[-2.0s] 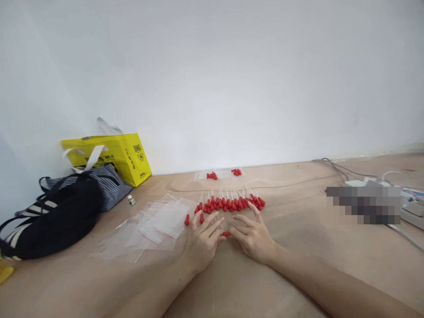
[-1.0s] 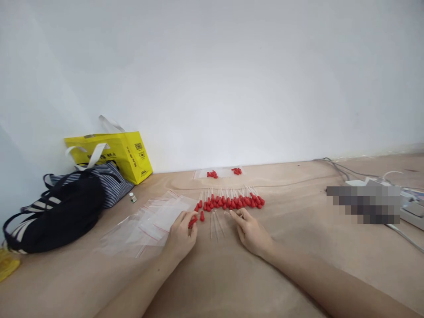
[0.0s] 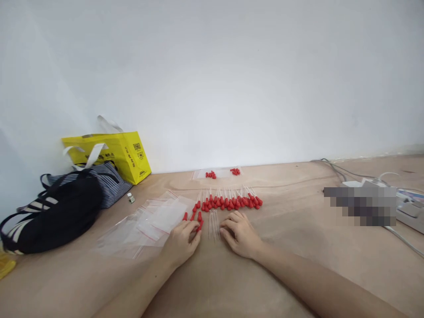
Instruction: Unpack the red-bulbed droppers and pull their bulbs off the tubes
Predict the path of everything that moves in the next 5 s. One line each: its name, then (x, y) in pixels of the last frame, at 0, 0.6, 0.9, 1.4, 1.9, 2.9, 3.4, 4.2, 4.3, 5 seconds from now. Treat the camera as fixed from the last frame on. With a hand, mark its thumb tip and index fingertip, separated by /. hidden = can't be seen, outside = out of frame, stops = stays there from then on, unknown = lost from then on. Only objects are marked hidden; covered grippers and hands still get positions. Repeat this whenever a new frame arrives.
red dropper bulb: hidden hidden (212, 204) (216, 230) (219, 223) (220, 231) (210, 222) (195, 215) (193, 219) (193, 219)
clear dropper tube: hidden hidden hidden (228, 228) (227, 223) (227, 231) (234, 221) (219, 224) stops
left hand: (198, 230)/(201, 230) (219, 206)/(216, 206) (214, 205)/(213, 207) (206, 232)/(214, 229) (217, 226)/(222, 220) (215, 231)/(223, 231) (204, 222)/(210, 218) (195, 213)/(195, 213) (191, 210)/(192, 211) (189, 210)/(186, 213)
right hand: (223, 230)/(221, 230) (239, 230)/(238, 234) (238, 230)/(237, 235) (230, 231)/(224, 221) (229, 223)/(221, 219) (230, 230)/(228, 232) (243, 222)/(236, 218) (221, 223)/(217, 227) (222, 223)/(218, 228) (238, 228)/(232, 222)

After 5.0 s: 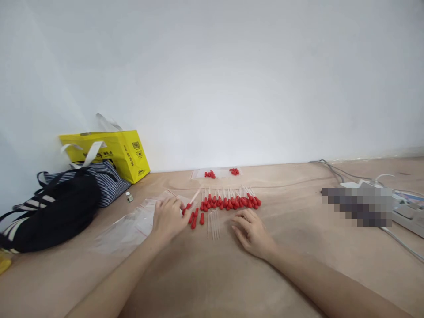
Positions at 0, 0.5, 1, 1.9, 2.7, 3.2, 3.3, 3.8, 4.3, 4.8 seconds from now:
red dropper bulb: (184, 212) (216, 228) (218, 227) (210, 229) (192, 217) (191, 219) (191, 219) hidden hidden hidden
clear dropper tube: hidden (226, 228) (224, 228) (231, 226) (220, 220) (219, 223) (219, 224) hidden hidden hidden
red dropper bulb: (188, 206) (188, 206) (188, 206) (188, 206) (188, 206) (191, 202) (188, 201) (216, 231) (217, 228) (215, 233)
clear dropper tube: (195, 196) (195, 196) (195, 196) (195, 196) (195, 196) (197, 193) (194, 191) (225, 229) (224, 228) (223, 232)
left hand: (187, 209)/(184, 213) (213, 230)/(215, 229) (218, 226)/(223, 223) (207, 227)/(210, 228) (197, 217)/(192, 217) (193, 201)/(189, 206) (190, 200)/(186, 206) (214, 232)/(213, 232) (216, 229)/(222, 224) (207, 233)/(215, 233)
right hand: (237, 227)/(230, 222) (227, 227)/(224, 225) (227, 226)/(221, 222) (236, 226)/(233, 227) (224, 219)/(220, 223) (218, 224)/(217, 227) (221, 225)/(220, 226) (232, 229)/(220, 224) (231, 228)/(220, 225) (238, 229)/(227, 230)

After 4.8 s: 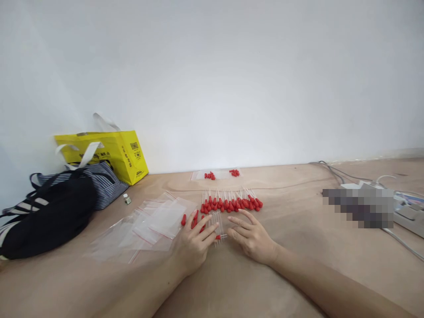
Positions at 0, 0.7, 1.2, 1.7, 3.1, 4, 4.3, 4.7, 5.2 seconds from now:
red dropper bulb: (217, 238) (187, 221) hidden hidden hidden hidden hidden hidden hidden
clear dropper tube: (225, 236) (226, 218) (222, 228) (224, 227) hidden hidden hidden hidden hidden
red dropper bulb: hidden hidden (203, 208) (204, 207) (223, 233) (216, 230) (184, 213) (181, 216) hidden
clear dropper tube: hidden hidden (204, 198) (204, 196) (230, 232) (244, 223) (234, 215) (227, 225) (226, 229)
left hand: (208, 237)/(217, 237) (197, 220)/(187, 224) (191, 212)/(189, 217) (210, 203)/(203, 208) (217, 234)/(223, 234) (212, 231)/(215, 228) (185, 214)/(190, 207) (185, 212)/(185, 209) (202, 204)/(198, 209)
right hand: (240, 232)/(229, 233) (235, 224)/(225, 224) (222, 230)/(219, 230) (228, 227)/(222, 224) (234, 232)/(225, 232) (248, 223)/(243, 222) (243, 225)/(230, 218) (232, 223)/(227, 226) (231, 226)/(224, 226)

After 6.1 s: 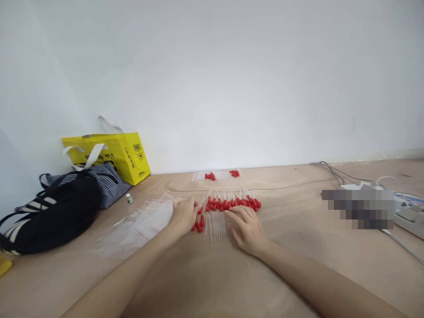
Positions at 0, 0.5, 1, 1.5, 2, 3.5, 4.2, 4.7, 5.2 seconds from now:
red dropper bulb: (199, 210) (216, 229) (217, 233) (218, 238) (185, 213) hidden hidden hidden hidden
clear dropper tube: (206, 199) (223, 229) (224, 233) (224, 237) (229, 216) (225, 228) hidden hidden hidden
red dropper bulb: hidden (200, 209) (200, 209) (200, 209) (200, 209) (191, 198) (218, 230) (219, 235) (219, 235)
clear dropper tube: hidden (202, 198) (202, 198) (202, 198) (202, 198) (198, 187) (226, 228) (226, 234) (226, 235)
left hand: (198, 205)/(198, 211) (217, 229)/(216, 230) (216, 232)/(219, 233) (211, 235)/(217, 239) (185, 217)/(189, 212) (193, 200)/(192, 204) (217, 231)/(218, 229) (215, 235)/(218, 236) (213, 237)/(216, 237)
right hand: (233, 225)/(225, 215) (228, 228)/(218, 227) (228, 232)/(223, 235) (229, 235)/(228, 239) (239, 225)/(228, 221) (227, 231)/(222, 222) (230, 231)/(222, 230) (232, 233)/(225, 234) (232, 233)/(226, 235)

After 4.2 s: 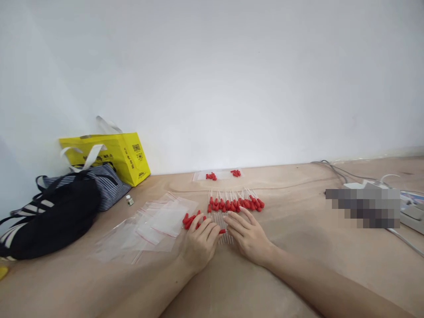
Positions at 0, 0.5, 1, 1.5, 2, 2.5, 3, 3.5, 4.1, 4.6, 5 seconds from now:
red dropper bulb: (221, 231) (223, 236) (223, 237) (217, 237) (184, 212) (192, 211) hidden hidden hidden hidden hidden
clear dropper tube: (229, 230) (230, 235) (229, 237) (229, 236) (233, 219) (231, 228) (230, 229) (230, 229) hidden hidden hidden
red dropper bulb: hidden hidden hidden hidden (209, 208) (209, 208) (209, 208) (212, 219) (218, 237) (223, 235) (223, 241)
left hand: (220, 232)/(221, 231) (218, 237)/(221, 238) (216, 239)/(219, 239) (210, 239)/(215, 241) (185, 216)/(189, 209) (192, 210)/(191, 210) (207, 204)/(202, 208) unknown
right hand: (233, 233)/(225, 231) (235, 234)/(228, 236) (236, 234)/(229, 236) (240, 231)/(234, 234) (243, 227)/(231, 220) (236, 228)/(231, 232) (235, 226)/(232, 233) (235, 228)/(233, 233) (230, 237)/(224, 234) (233, 233)/(224, 234) (236, 238)/(229, 242)

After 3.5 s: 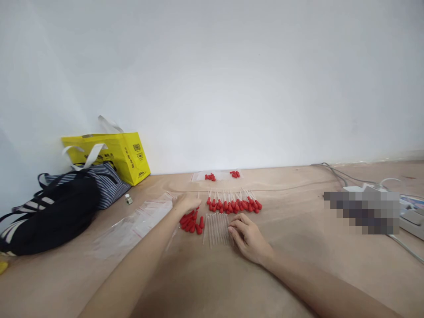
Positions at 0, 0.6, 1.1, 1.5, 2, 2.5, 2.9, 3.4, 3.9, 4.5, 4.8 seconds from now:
red dropper bulb: (210, 219) (214, 237) (220, 236) (220, 242) (193, 221) (182, 215) (183, 218) hidden hidden hidden hidden
clear dropper tube: hidden (223, 236) (226, 236) (226, 241) (239, 225) (234, 222) (231, 231) (230, 232) (230, 232) hidden hidden
red dropper bulb: hidden hidden hidden hidden hidden (208, 202) (208, 202) (208, 202) (210, 216) (215, 240) (217, 236)
clear dropper tube: hidden hidden hidden hidden hidden (209, 194) (209, 194) (209, 194) (214, 209) (223, 239) (224, 236)
right hand: (232, 229)/(230, 234) (227, 238)/(221, 234) (230, 234)/(221, 234) (232, 239)/(226, 243) (243, 228)/(239, 228) (240, 227)/(231, 227) (234, 230)/(230, 233) (234, 230)/(229, 234) (235, 232)/(230, 231) (229, 236)/(223, 235) (230, 235)/(223, 235)

